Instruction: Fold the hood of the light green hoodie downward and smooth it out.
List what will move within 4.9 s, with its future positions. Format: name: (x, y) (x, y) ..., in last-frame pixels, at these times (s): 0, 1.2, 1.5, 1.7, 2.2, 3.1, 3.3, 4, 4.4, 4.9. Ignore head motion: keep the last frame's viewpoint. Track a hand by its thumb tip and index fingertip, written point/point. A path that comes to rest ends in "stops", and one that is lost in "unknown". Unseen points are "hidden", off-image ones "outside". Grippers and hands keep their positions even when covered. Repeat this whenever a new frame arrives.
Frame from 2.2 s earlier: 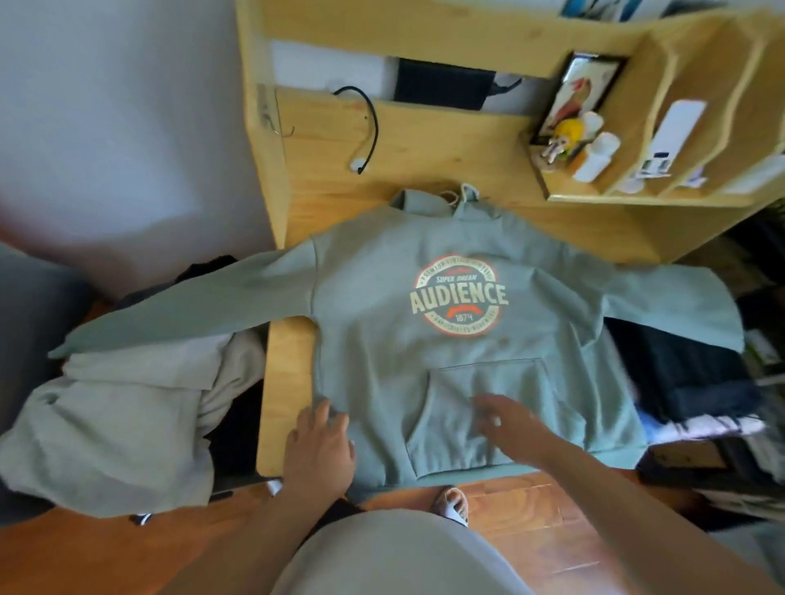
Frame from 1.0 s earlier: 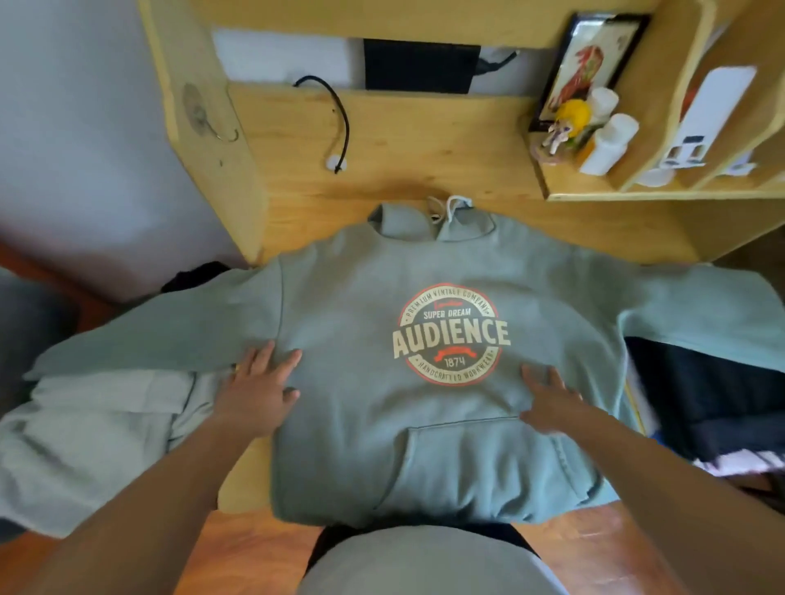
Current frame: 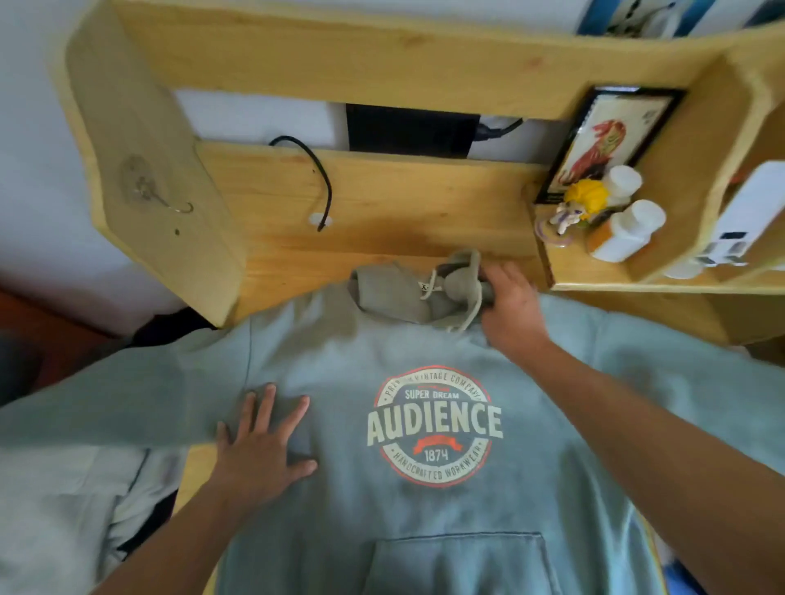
light green hoodie: (439, 478) (461, 516) (465, 532) (470, 535) (443, 491) (428, 477) (429, 474) (444, 481) (434, 488) (437, 492)
left hand: (318, 459)/(304, 390) (433, 414)/(390, 377) (404, 329)/(406, 319) (404, 227)/(393, 206) (311, 432)/(316, 411) (340, 297)/(334, 319) (336, 305)/(326, 297) (373, 390)/(377, 375) (382, 422)/(382, 386) (416, 388)/(397, 363)
right hand: (493, 309)/(480, 282) (527, 375)/(518, 377) (588, 306)/(578, 302) (612, 250)/(634, 247) (570, 438)/(535, 434) (484, 310)/(503, 279) (490, 330)/(478, 302) (491, 366)/(485, 356) (475, 418)/(463, 386) (499, 346)/(506, 349)

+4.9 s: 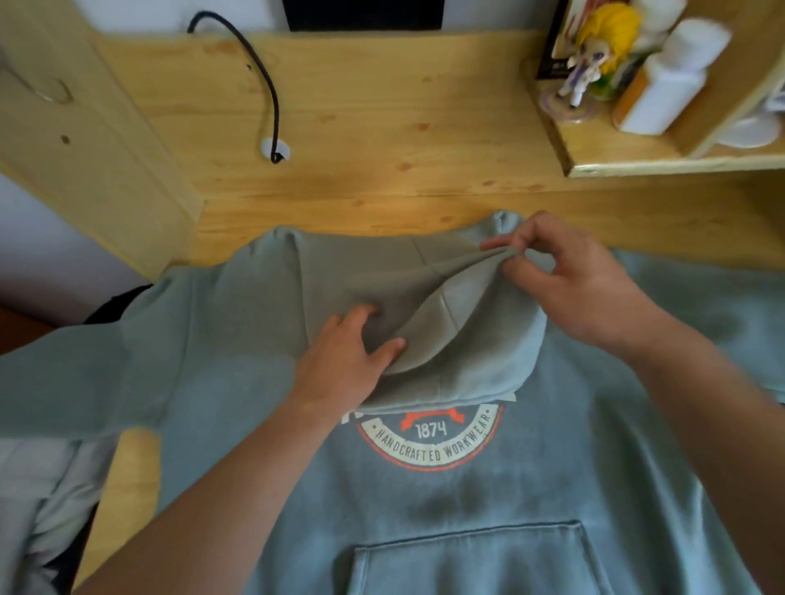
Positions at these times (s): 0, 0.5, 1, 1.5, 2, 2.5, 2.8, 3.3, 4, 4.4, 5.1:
left hand: (403, 340)/(379, 313) (404, 279)/(394, 280) (380, 254)/(359, 194) (280, 233)/(281, 218) (293, 320)/(302, 311) (296, 299)/(326, 348) (313, 305)/(314, 328) (297, 354)/(310, 313) (302, 279)/(299, 296) (282, 260)/(287, 273) (356, 273)/(330, 243)
right hand: (503, 259)/(513, 260) (497, 194)/(507, 193) (507, 182)/(499, 178) (529, 211)/(503, 192) (514, 302)/(489, 290) (508, 267)/(511, 312) (508, 285)/(519, 297) (526, 321)/(526, 297) (513, 271)/(515, 266) (518, 250)/(515, 266) (460, 272)/(480, 241)

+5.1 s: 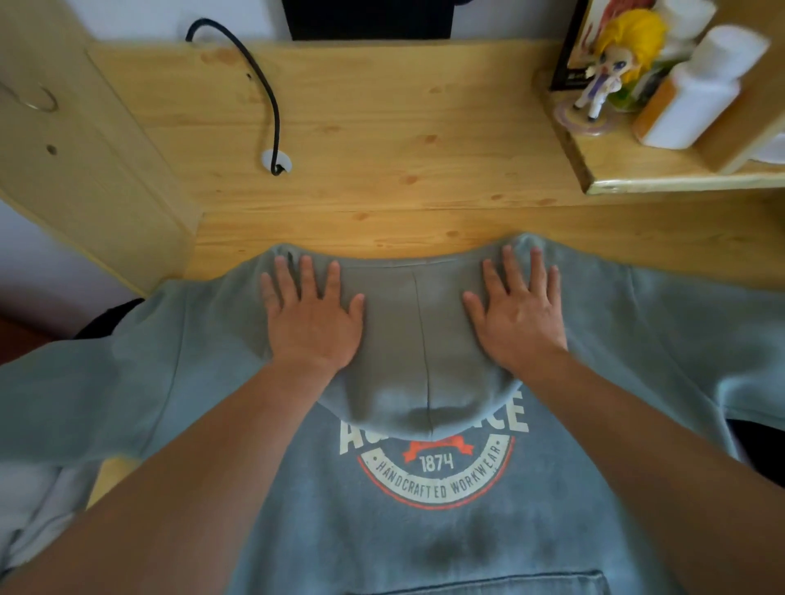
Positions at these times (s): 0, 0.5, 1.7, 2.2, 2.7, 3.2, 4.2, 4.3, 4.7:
light green hoodie: (439, 501) (438, 502) (454, 503) (454, 503) (430, 475) (433, 417) (444, 443) (444, 443) (488, 442)
left hand: (358, 290)/(331, 258) (408, 352)/(392, 307) outside/(420, 586) outside (347, 363)/(322, 321) (311, 393)/(286, 348) outside/(471, 569) outside/(535, 565) (664, 542)/(635, 457)
right hand: (468, 290)/(489, 257) (432, 333)/(444, 292) outside (738, 561)/(694, 484) (494, 369)/(500, 318) (545, 396)/(552, 341) (736, 568)/(703, 515) outside outside

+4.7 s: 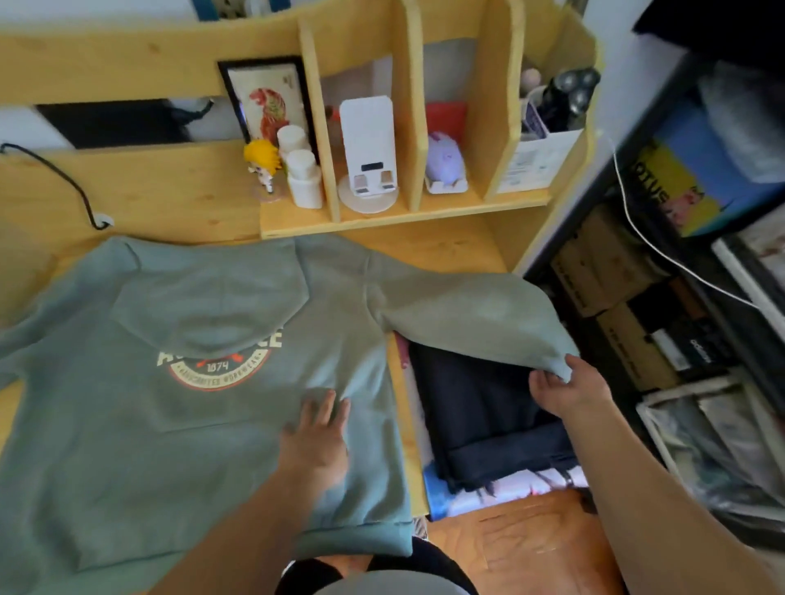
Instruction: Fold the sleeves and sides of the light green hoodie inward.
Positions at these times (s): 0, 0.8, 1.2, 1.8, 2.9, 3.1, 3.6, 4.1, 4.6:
light green hoodie: (221, 393) (233, 392) (224, 395) (225, 387) (229, 390) (224, 383) (239, 379) (232, 379) (251, 402)
left hand: (347, 439)/(344, 393) (115, 373)/(127, 371) (52, 408)/(60, 415) (334, 324)/(342, 327) (322, 353)/(324, 356) (318, 346)/(317, 350) (380, 312)/(390, 310) (378, 407)/(381, 366) (176, 447)/(173, 412)
right hand: (559, 352)/(545, 353) (147, 421)/(132, 401) (364, 452)/(382, 432) (402, 491)/(399, 495) (416, 499)/(408, 492) (418, 497)/(410, 491) (417, 502)/(408, 487) (424, 523)/(423, 483) (354, 429)/(373, 400)

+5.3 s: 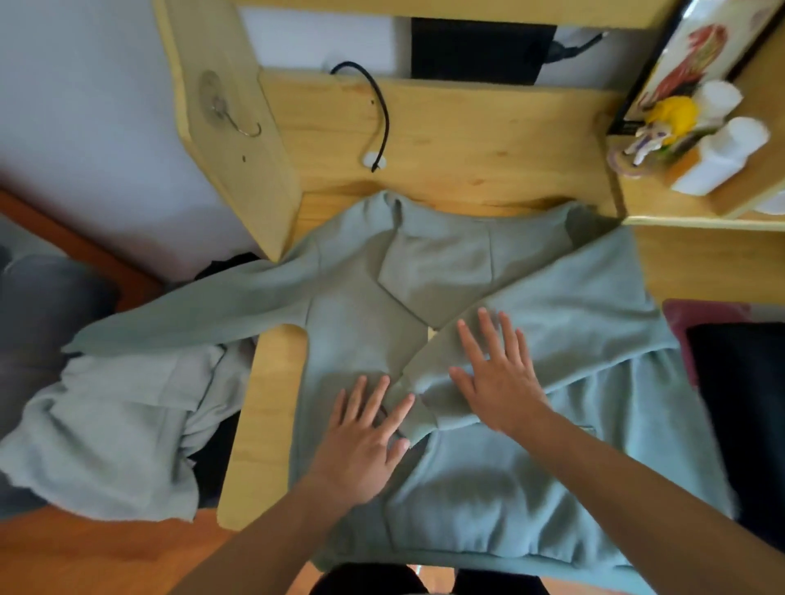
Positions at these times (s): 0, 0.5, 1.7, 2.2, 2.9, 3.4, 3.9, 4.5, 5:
light green hoodie: (485, 380) (502, 371) (278, 487) (496, 403) (490, 392) (486, 382) (493, 380) (489, 389) (466, 390)
left hand: (405, 441)/(406, 397) (310, 396)/(314, 379) (226, 361)/(243, 351) (345, 389)/(332, 344) (309, 335)/(306, 313) (421, 343)/(418, 306) (406, 411)/(396, 424) (341, 470)/(296, 439) (281, 407)/(277, 375)
right hand: (457, 365)/(469, 324) (433, 364)/(445, 326) (120, 358)/(228, 295) (604, 432)/(593, 423) (603, 458)/(592, 450) (567, 446)/(589, 437) (551, 422)/(575, 433) (559, 485)/(566, 434) (513, 544)/(514, 477)

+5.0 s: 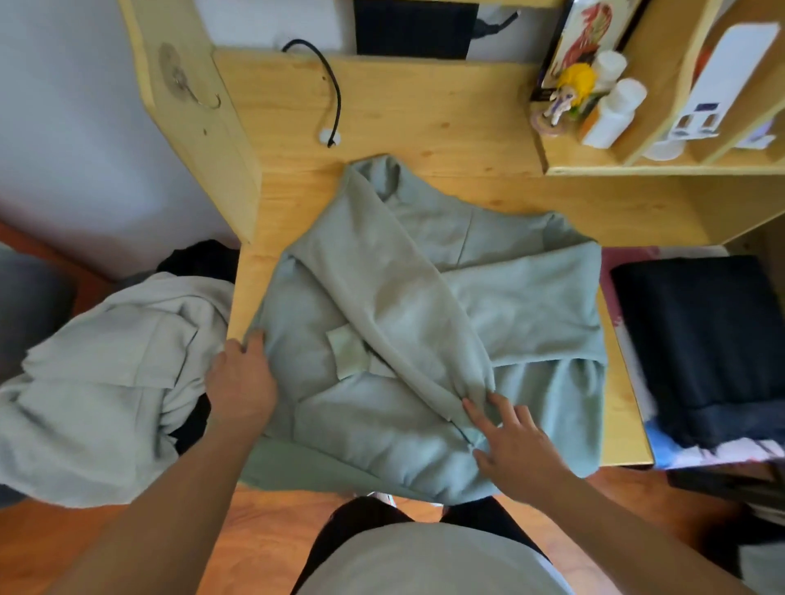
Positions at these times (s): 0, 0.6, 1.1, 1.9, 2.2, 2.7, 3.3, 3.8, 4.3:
light green hoodie: (429, 337) (443, 338) (470, 349) (445, 322) (432, 329) (489, 348) (481, 343) stops
left hand: (260, 370)/(253, 343) (305, 433)/(290, 430) (335, 443)/(341, 433) (331, 239)/(319, 234) (310, 218)/(295, 191) (427, 273)/(440, 251) (421, 253)/(429, 230) (429, 243)/(444, 222) (428, 238)/(436, 207)
right hand: (479, 463)/(477, 408) (517, 395)/(505, 346) (312, 500)/(328, 435) (398, 492)/(378, 462) (425, 489)/(416, 486) (487, 499)/(481, 496) (469, 435)/(478, 443) (470, 452)/(477, 436) (420, 378)/(439, 347)

